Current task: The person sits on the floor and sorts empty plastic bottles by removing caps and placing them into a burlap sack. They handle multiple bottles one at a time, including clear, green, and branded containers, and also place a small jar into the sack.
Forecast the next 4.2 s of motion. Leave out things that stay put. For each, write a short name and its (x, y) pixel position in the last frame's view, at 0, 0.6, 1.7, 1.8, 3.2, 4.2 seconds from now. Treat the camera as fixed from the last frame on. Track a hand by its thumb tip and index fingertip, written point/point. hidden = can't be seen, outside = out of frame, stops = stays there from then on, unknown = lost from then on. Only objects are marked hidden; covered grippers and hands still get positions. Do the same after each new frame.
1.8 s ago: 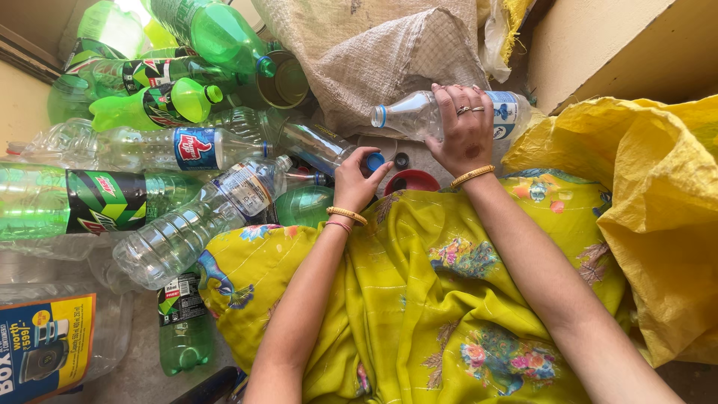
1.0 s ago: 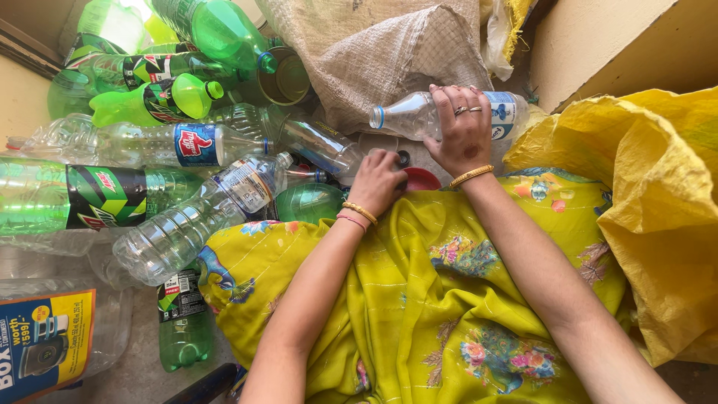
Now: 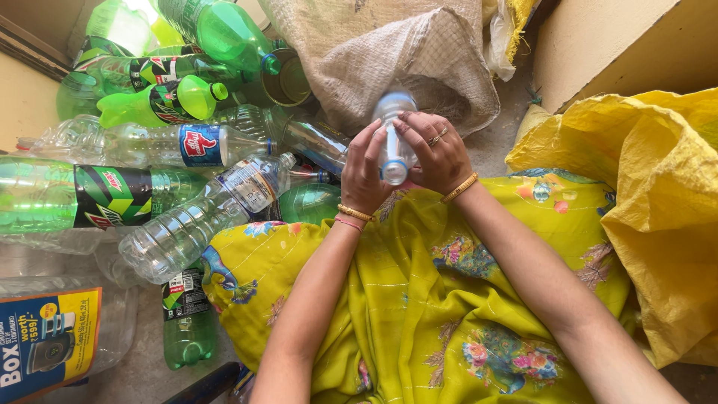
clear Kinley water bottle with blue label: (394, 135) (385, 134) (285, 115) (246, 102) (212, 51) (212, 51)
beige woven sack: (384, 54) (384, 54) (384, 54) (384, 54) (374, 50) (377, 11)
left hand: (410, 162)/(382, 127) (403, 160)/(386, 131) (348, 136)/(351, 121) (308, 125)/(319, 112) (333, 114)/(323, 90) (362, 76)/(358, 37)
right hand: (398, 153)/(396, 119) (394, 168)/(406, 132) (393, 165)/(389, 138) (392, 163)/(390, 140) (430, 134)/(441, 101) (422, 106)/(429, 68)

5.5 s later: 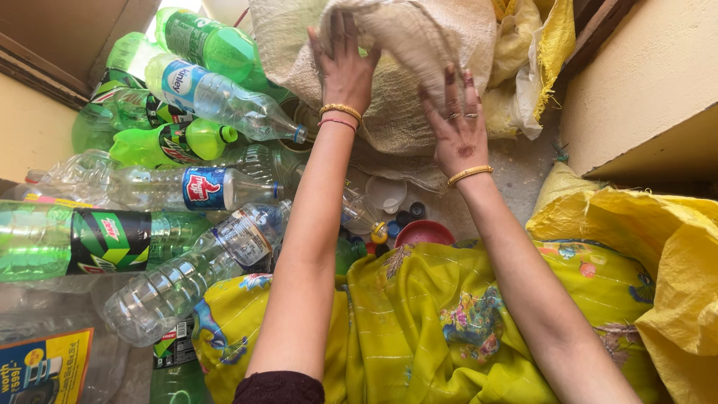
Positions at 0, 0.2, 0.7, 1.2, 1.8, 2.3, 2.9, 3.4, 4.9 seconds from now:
beige woven sack: (381, 73) (382, 72) (386, 67) (390, 71) (366, 70) (372, 77) (375, 89) (368, 103) (372, 105)
clear Coca-Cola bottle with red label: hidden hidden hidden hidden hidden hidden (393, 143) (410, 144) (431, 190)
left hand: (355, 68)/(377, 46) (351, 66)/(358, 68) (395, 59)/(372, 72) (393, 63)/(374, 63) (382, 94)/(366, 83) (364, 104)/(357, 98) (406, 211)/(390, 194) (392, 220)/(379, 196) (335, 179)/(314, 173)
right hand: (452, 122)/(421, 89) (450, 122)/(443, 85) (441, 133)/(441, 93) (440, 138)/(442, 91) (422, 153)/(438, 108) (418, 162)/(437, 116) (405, 193)/(425, 132) (421, 202)/(443, 161) (511, 251)/(493, 216)

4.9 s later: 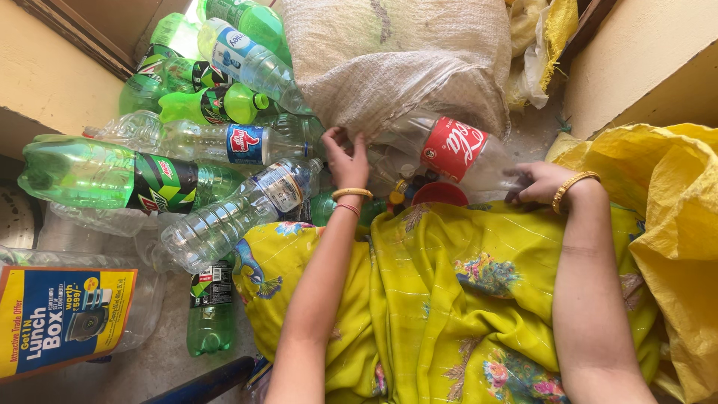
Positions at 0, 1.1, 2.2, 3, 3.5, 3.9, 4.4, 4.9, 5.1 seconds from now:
beige woven sack: (398, 65) (380, 72) (370, 79) (386, 79) (392, 76) (397, 68) (395, 60) stops
clear Coca-Cola bottle with red label: (447, 148) (407, 172) (220, 93) (183, 84) stops
left hand: (361, 135)/(341, 130) (297, 127)/(283, 120) (277, 136)/(252, 145) (289, 130)/(260, 117) (377, 144)/(350, 130) (399, 158)/(394, 119) (377, 123)/(360, 96) (377, 129)/(368, 98) (381, 130)/(370, 99)
right hand: (519, 202)/(502, 175) (495, 188)/(475, 159) (292, 144)/(299, 126) (441, 164)/(437, 152) (444, 164)/(449, 131) (450, 157)/(462, 122) (431, 126)/(410, 105) (426, 80)/(421, 52) (411, 127)/(407, 94)

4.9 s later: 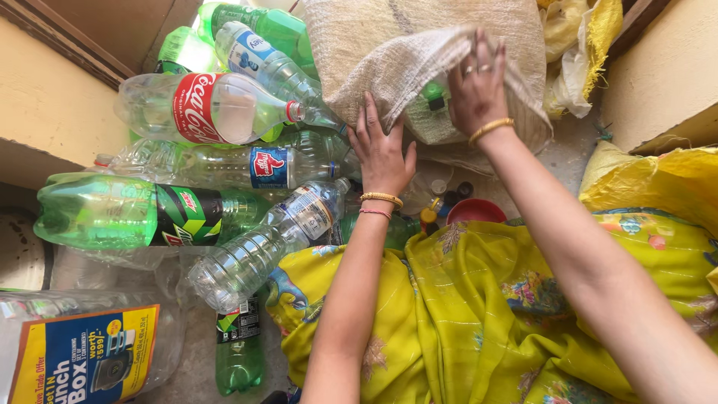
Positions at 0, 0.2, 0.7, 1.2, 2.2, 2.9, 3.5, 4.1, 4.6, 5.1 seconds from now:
beige woven sack: (426, 67) (429, 66) (434, 65) (432, 64) (444, 86) stops
large green Mountain Dew bottle with black label: (432, 92) hidden hidden hidden (471, 146) (482, 183) (517, 176) (537, 175) (535, 172) (532, 166)
black bottle cap: (436, 103) hidden hidden hidden (504, 186) (403, 170) (421, 181) (436, 191) (438, 178) (437, 174)
left hand: (413, 146)/(403, 113) (417, 147)/(404, 114) (422, 150)/(410, 118) (422, 151)/(411, 122) (471, 192)/(461, 129) (405, 174)/(411, 140) (407, 157)/(402, 177) (429, 182)/(416, 190) (428, 166)/(417, 145) (427, 164)/(410, 132)
right hand: (460, 88)/(456, 58) (442, 137)/(438, 101) (446, 93)/(464, 56) (461, 91)/(485, 59) (489, 193)/(509, 187) (485, 224)/(530, 151) (510, 203)/(542, 145) (529, 194)/(564, 144) (506, 186)/(540, 146) (505, 182)/(545, 143)

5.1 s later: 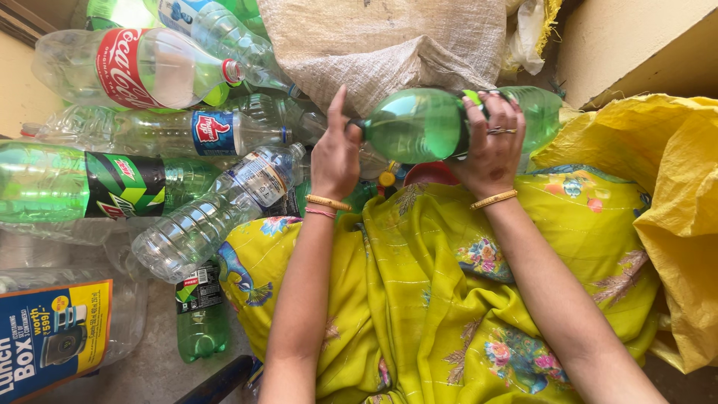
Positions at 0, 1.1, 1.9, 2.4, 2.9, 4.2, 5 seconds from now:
large green Mountain Dew bottle with black label: (458, 123) (460, 125) (461, 125) (461, 126) (463, 126) (474, 115) (473, 115)
black bottle cap: (356, 130) (367, 125) (363, 130) (366, 130) (368, 127) (366, 127) (408, 150)
left hand: (357, 125)/(341, 93) (374, 134)/(367, 111) (375, 124)/(355, 130) (374, 125)/(365, 121) (381, 126)/(365, 127) (378, 124)/(368, 119) (415, 158)/(407, 136)
right hand: (439, 143)/(469, 99) (444, 145)/(476, 97) (443, 142)/(474, 98) (446, 143)/(476, 98) (446, 143)/(478, 97) (461, 135)/(500, 89) (460, 133)/(500, 93)

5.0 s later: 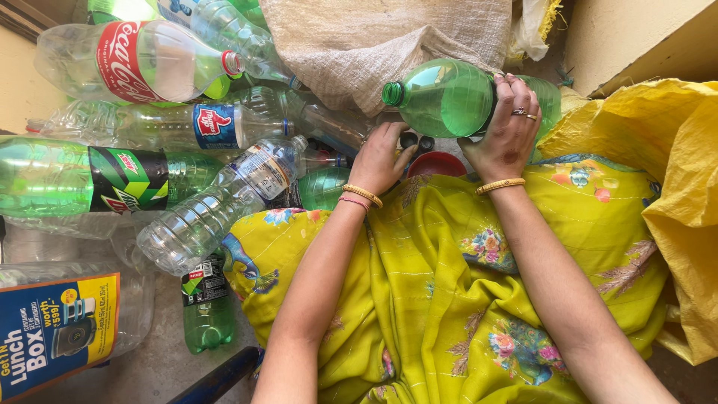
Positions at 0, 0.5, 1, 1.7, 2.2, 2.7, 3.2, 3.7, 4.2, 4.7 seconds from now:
clear Coca-Cola bottle with red label: (132, 62) (132, 62) (132, 62) (132, 62) (132, 62) (132, 62) (132, 62) (112, 70) (101, 48) (30, 97)
large green Mountain Dew bottle with black label: (473, 103) (454, 111) (428, 114) (456, 104) (389, 122) (342, 103) (330, 81) (306, 71) (153, 16) (100, 44)
black bottle cap: (408, 140) hidden hidden hidden hidden (425, 157) hidden hidden hidden hidden
left hand: (415, 148)/(407, 126) (431, 157)/(378, 86) (430, 170)/(389, 114) (397, 131)/(392, 118) (354, 139)/(391, 141) (334, 129)/(330, 111) (331, 116)/(296, 98) (230, 99)/(206, 85) (169, 114)/(156, 109) (165, 110)/(146, 98)
right hand: (461, 122)/(500, 80) (435, 134)/(477, 88) (420, 154)/(470, 91) (468, 155)/(520, 120) (408, 206)/(414, 177) (415, 175)/(433, 138) (390, 179)/(417, 121) (379, 159)/(398, 116) (252, 110)/(262, 49) (223, 119)/(194, 54)

